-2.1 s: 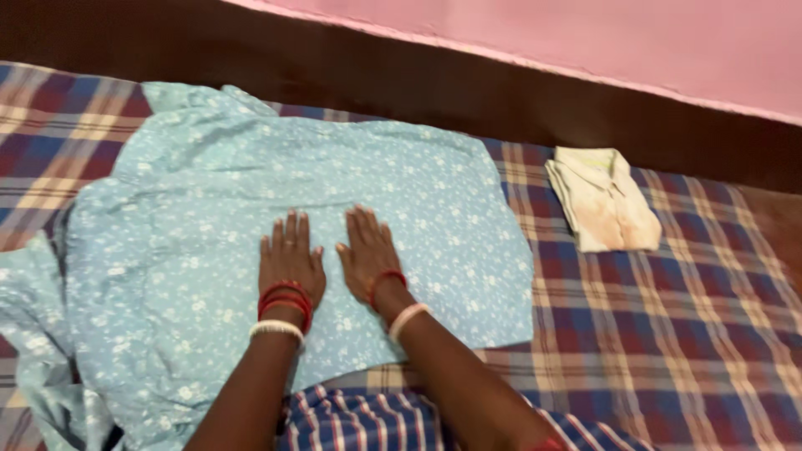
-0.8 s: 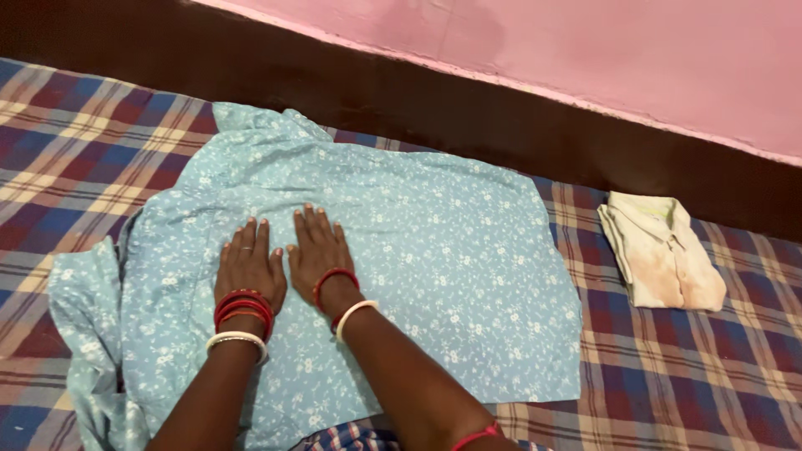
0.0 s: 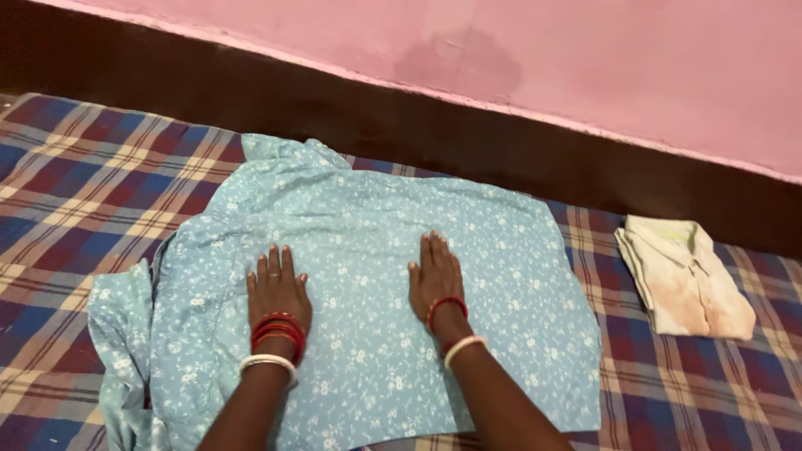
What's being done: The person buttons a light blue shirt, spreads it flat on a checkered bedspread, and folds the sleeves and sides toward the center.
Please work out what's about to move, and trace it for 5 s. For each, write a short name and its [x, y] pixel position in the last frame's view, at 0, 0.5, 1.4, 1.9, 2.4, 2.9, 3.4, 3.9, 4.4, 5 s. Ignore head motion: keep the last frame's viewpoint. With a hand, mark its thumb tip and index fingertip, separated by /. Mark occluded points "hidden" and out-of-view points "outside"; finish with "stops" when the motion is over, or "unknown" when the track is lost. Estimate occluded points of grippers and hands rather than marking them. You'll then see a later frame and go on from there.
left hand: [306, 275]/[286, 247] [391, 301]/[372, 265] [387, 326]/[381, 289] [359, 366]/[341, 312] [303, 343]/[275, 299] [320, 336]/[294, 288] [261, 318]/[214, 285] [382, 328]/[360, 281] [400, 335]/[378, 293] [397, 341]/[377, 299]
right hand: [414, 265]/[427, 236] [482, 272]/[496, 246] [398, 329]/[414, 292] [445, 365]/[464, 321] [508, 355]/[526, 316] [438, 377]/[446, 330] [314, 347]/[320, 301] [421, 318]/[432, 279] [459, 318]/[473, 279] [512, 305]/[533, 272]

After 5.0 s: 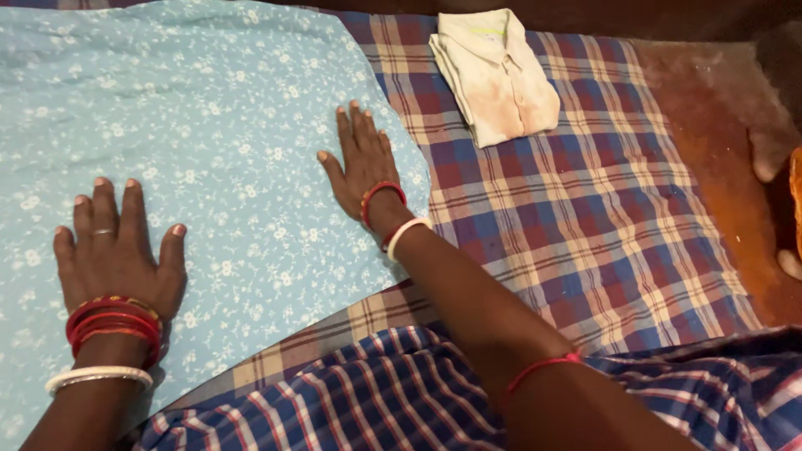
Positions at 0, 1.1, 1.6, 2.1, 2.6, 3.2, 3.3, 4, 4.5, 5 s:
left hand: [176, 229]/[126, 181] [161, 162]/[95, 113] [248, 205]/[208, 148] [220, 157]/[187, 110] [233, 196]/[188, 143] [183, 188]/[158, 139] [124, 191]/[91, 143] [100, 177]/[52, 128] outside [49, 391]/outside
right hand: [322, 152]/[342, 106] [323, 147]/[346, 108] [326, 143]/[348, 104] [324, 146]/[345, 108] [335, 128]/[370, 96] [259, 170]/[268, 122] [255, 167]/[268, 119] [140, 206]/[149, 144] [240, 214]/[262, 163] [228, 336]/[210, 260]

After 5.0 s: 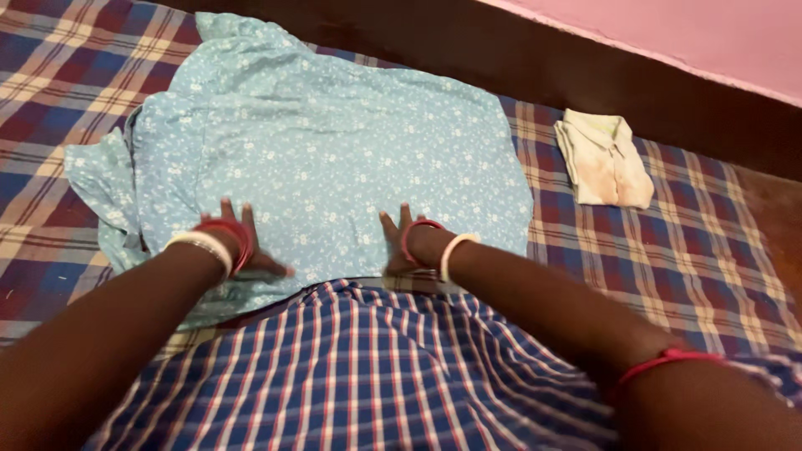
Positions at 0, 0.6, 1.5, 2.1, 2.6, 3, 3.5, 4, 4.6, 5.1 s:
light blue floral shirt: [320, 169] [341, 173] [327, 142] [346, 116] [346, 116] [342, 132] [353, 202] [364, 189] [370, 191] [371, 196]
left hand: [287, 270]/[245, 204] [230, 248]/[243, 237] [243, 120]/[253, 109] [332, 181]/[325, 147] [273, 188]/[293, 143] [251, 191]/[283, 163] [269, 280]/[293, 238] [242, 181]/[225, 168] [256, 128]/[229, 101] [214, 165]/[192, 156]
right hand: [388, 266]/[385, 221] [469, 254]/[445, 228] [479, 173]/[475, 173] [384, 178]/[389, 154] [479, 195]/[463, 163] [489, 202]/[480, 169] [503, 253]/[492, 228] [375, 224]/[371, 191] stops

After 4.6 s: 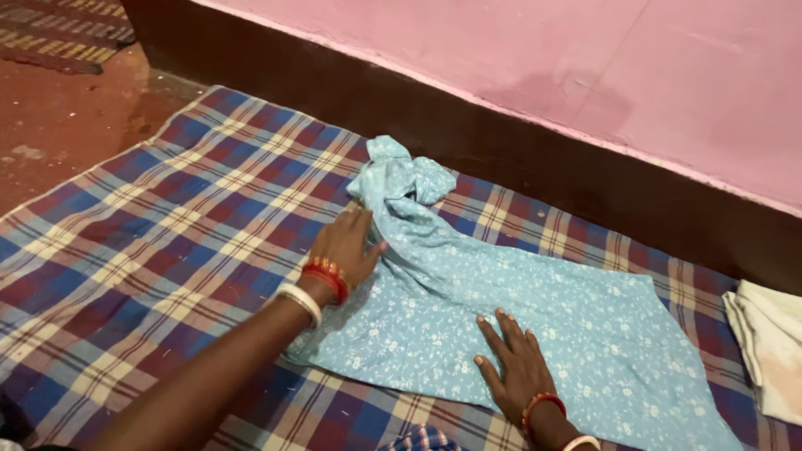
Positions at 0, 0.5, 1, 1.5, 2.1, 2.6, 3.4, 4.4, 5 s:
light blue floral shirt: [482, 323] [479, 318] [464, 315] [464, 315] [464, 315] [456, 315] [453, 318] [452, 329] [445, 336]
left hand: [380, 235]/[363, 207] [334, 257]/[319, 244] [388, 319]/[386, 278] [375, 314]/[362, 269] [375, 314]/[358, 266] [368, 320]/[354, 275] [361, 317]/[352, 282] [370, 321]/[350, 276] [377, 304]/[369, 264]
right hand: [477, 355]/[479, 315] [473, 352]/[476, 312] [470, 352]/[474, 312] [453, 344]/[464, 307] [557, 341]/[580, 316] [351, 279]/[352, 250] [360, 257]/[379, 239] [448, 387]/[437, 359] [598, 330]/[604, 330]

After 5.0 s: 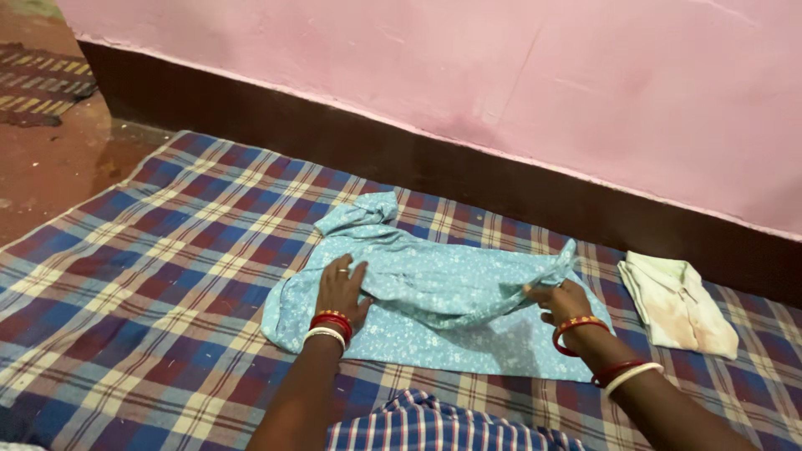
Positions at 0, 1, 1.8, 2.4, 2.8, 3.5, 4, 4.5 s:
left hand: [368, 292]/[359, 260] [362, 317]/[363, 309] [365, 326]/[369, 312] [366, 324]/[370, 309] [369, 327]/[372, 313] [463, 317]/[467, 293] [422, 299]/[398, 266] [415, 284]/[407, 257]
right hand: [530, 287]/[534, 288] [525, 379]/[518, 334] [563, 349]/[554, 319] [588, 278]/[578, 272] [590, 320]/[581, 315] [477, 331]/[476, 304] [548, 330]/[561, 312] [494, 306]/[500, 282]

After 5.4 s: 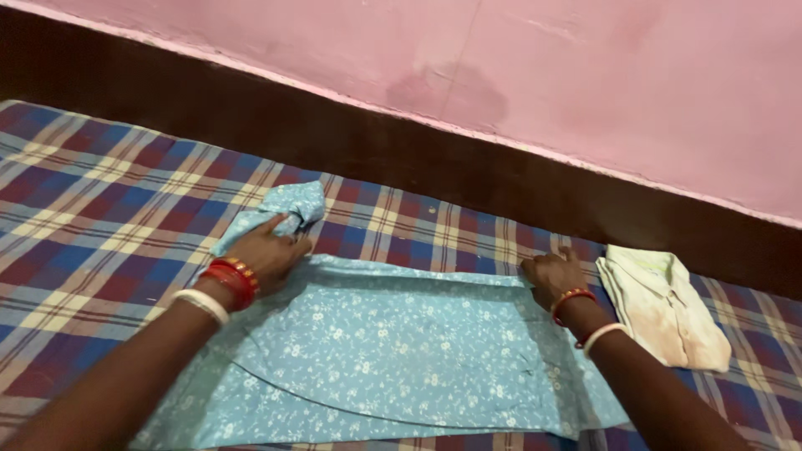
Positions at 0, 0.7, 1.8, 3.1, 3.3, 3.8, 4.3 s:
light blue floral shirt: [376, 351] [345, 366] [344, 365] [357, 372] [351, 380] stops
left hand: [286, 260]/[298, 255] [246, 395]/[287, 377] [532, 356]/[541, 316] [518, 385]/[515, 345] [498, 388]/[484, 332] [425, 356]/[416, 312] [344, 338]/[333, 292]
right hand: [542, 282]/[531, 275] [563, 371]/[551, 359] [551, 376]/[575, 356] [557, 349]/[566, 327] [499, 370]/[502, 332] [469, 352]/[474, 316] [410, 349]/[423, 313]

